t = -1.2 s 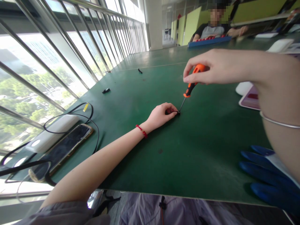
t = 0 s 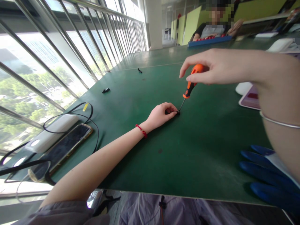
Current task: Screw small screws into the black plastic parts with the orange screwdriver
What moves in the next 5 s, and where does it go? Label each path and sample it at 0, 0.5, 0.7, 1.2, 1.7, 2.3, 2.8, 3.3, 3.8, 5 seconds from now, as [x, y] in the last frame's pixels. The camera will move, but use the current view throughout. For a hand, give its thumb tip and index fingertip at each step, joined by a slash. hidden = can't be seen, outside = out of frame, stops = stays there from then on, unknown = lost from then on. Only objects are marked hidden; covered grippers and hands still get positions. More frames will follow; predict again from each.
right hand: [186, 80]/[183, 79] [183, 78]/[186, 81] [187, 79]/[184, 78] [183, 77]/[187, 80] [185, 81]/[185, 81] [182, 77]/[187, 83] [188, 79]/[185, 79] [184, 77]/[187, 80] [183, 75]/[186, 81] [186, 77]/[185, 79]

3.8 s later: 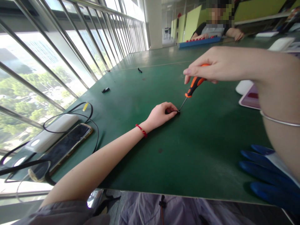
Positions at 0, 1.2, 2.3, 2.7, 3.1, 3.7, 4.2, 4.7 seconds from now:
left hand: [176, 113]/[177, 113] [176, 113]/[177, 113] [176, 115]/[177, 113] [175, 114]/[177, 113] [176, 113]/[177, 113] [175, 111]/[177, 106] [175, 112]/[176, 113] [177, 113]/[177, 114]
right hand: [183, 75]/[186, 80] [186, 77]/[185, 79] [183, 78]/[187, 80] [183, 77]/[187, 80] [185, 78]/[189, 80] [190, 73]/[194, 76] [187, 77]/[190, 79] [182, 73]/[185, 79]

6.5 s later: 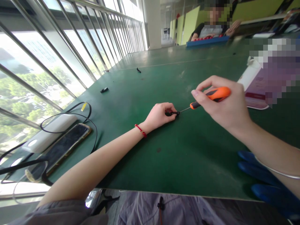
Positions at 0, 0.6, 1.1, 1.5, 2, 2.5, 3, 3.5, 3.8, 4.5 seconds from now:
orange and black screwdriver: [204, 100] [201, 99] [199, 95] [202, 99] [201, 98] [201, 98] [201, 97] [201, 97] [203, 101] [198, 95]
right hand: [192, 93]/[199, 96] [193, 96]/[198, 92] [195, 96]/[200, 87] [193, 95]/[199, 91] [194, 97]/[198, 90] [195, 95]/[199, 90] [195, 96]/[198, 88] [195, 96]/[198, 88] [192, 94]/[197, 97] [194, 97]/[199, 80]

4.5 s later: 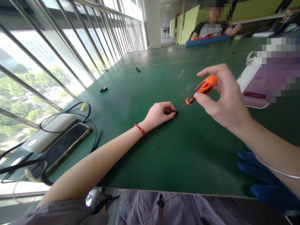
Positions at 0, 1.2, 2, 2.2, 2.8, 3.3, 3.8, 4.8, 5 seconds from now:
orange and black screwdriver: [197, 94] [201, 100] [201, 100] [199, 101] [198, 96] [198, 96] [198, 94] [199, 97] [200, 101]
right hand: [193, 97]/[198, 79] [191, 95]/[195, 94] [191, 95]/[195, 86] [191, 97]/[191, 95] [193, 97]/[194, 86] [192, 98]/[194, 84] [193, 98]/[194, 81] [193, 98]/[194, 84] [189, 97]/[196, 80]

